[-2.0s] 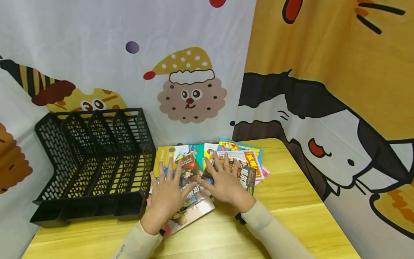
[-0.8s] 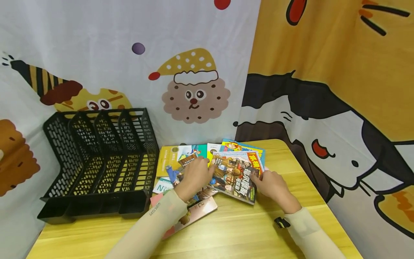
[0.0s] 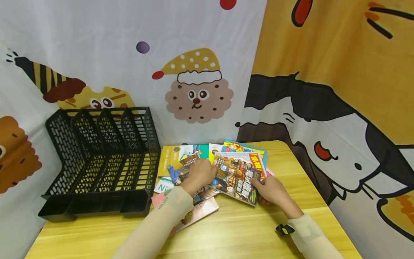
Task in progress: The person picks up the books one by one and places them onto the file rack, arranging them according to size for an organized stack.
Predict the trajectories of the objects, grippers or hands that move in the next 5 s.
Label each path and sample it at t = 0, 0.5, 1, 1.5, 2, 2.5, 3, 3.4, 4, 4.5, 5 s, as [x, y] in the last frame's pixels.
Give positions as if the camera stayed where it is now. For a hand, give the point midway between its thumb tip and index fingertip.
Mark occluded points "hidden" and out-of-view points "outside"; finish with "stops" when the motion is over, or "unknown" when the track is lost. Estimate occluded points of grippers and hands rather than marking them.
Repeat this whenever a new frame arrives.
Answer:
dark brown Sherlock Holmes book: [235, 179] [232, 174] [211, 166] [204, 164] [207, 176] [196, 152] [204, 148] [204, 163] [195, 159] [191, 158] [157, 145]
left hand: [214, 172] [212, 169] [189, 160] [180, 164] [183, 171] [175, 156] [183, 157] [188, 153] [177, 151] [174, 150] [141, 140]
right hand: [256, 189] [255, 178] [235, 166] [227, 160] [228, 162] [223, 155] [216, 161] [223, 164] [215, 168] [213, 167] [185, 179]

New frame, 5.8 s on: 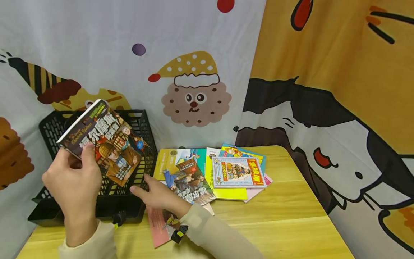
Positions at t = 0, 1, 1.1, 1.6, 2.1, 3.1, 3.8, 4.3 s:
dark brown Sherlock Holmes book: [107, 142] [109, 137] [115, 138] [136, 148] [143, 151] [145, 148] [138, 149] [138, 149]
left hand: [86, 146] [92, 143] [101, 144] [132, 154] [141, 158] [143, 149] [168, 180] [173, 184]
right hand: [138, 181] [140, 182] [141, 182] [142, 182] [143, 182] [183, 170] [203, 180] [201, 180]

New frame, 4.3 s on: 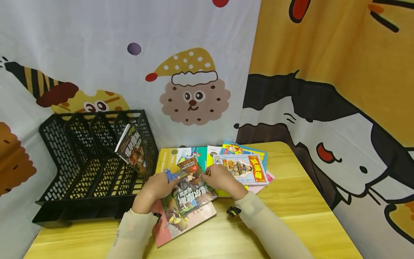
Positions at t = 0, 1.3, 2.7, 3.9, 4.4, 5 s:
green and blue Sherlock Holmes book: [190, 185] [187, 177] [194, 168] [197, 175] [196, 155] [196, 165]
left hand: [174, 183] [173, 172] [180, 162] [178, 168] [175, 158] [173, 159]
right hand: [202, 179] [201, 176] [211, 157] [218, 167] [216, 156] [224, 158]

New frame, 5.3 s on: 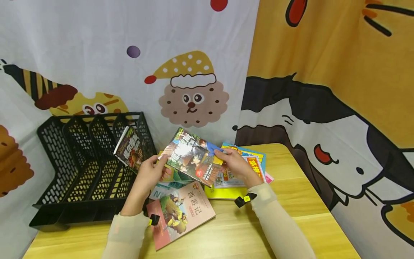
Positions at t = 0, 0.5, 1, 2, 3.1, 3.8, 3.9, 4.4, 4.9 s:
green and blue Sherlock Holmes book: [193, 157] [189, 171] [190, 173] [188, 171] [128, 150] [105, 142] [100, 141] [105, 141] [110, 140]
left hand: [168, 157] [166, 158] [169, 156] [177, 161] [110, 151] [85, 149] [81, 148] [88, 147] [95, 147]
right hand: [222, 157] [209, 170] [204, 174] [202, 172] [157, 177] [141, 184] stops

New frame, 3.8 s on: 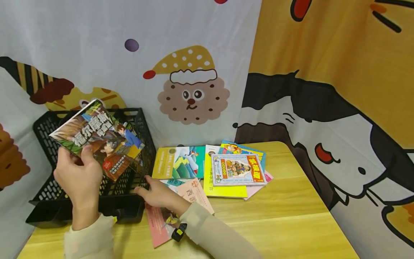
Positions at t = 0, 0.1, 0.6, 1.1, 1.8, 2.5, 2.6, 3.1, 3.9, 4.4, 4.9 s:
green and blue Sherlock Holmes book: [102, 139] [97, 138] [103, 138] [107, 137] [114, 138] [129, 144] [129, 144] [129, 147] stops
left hand: [82, 146] [78, 145] [85, 145] [92, 145] [103, 145] [124, 151] [125, 151] [123, 155] [132, 167] [134, 167] [170, 165]
right hand: [139, 181] [140, 181] [140, 182] [139, 182] [139, 182] [140, 182] [140, 182] [140, 182] [140, 183] [145, 184] [193, 172]

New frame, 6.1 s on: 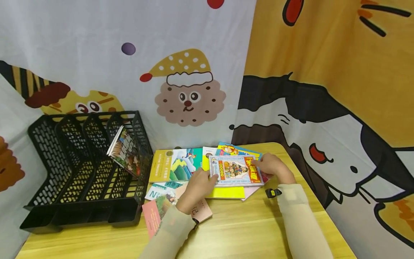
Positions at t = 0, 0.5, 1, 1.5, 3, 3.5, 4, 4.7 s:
white book with red and yellow title: [235, 170] [234, 167] [230, 158] [216, 159] [206, 155] [203, 161] [199, 155] [194, 162]
left hand: [215, 178] [213, 175] [206, 167] [193, 160] [191, 164] [192, 159] [190, 159] [177, 151]
right hand: [258, 167] [252, 158] [247, 143] [236, 146] [216, 159] [216, 158] [217, 158] [211, 170]

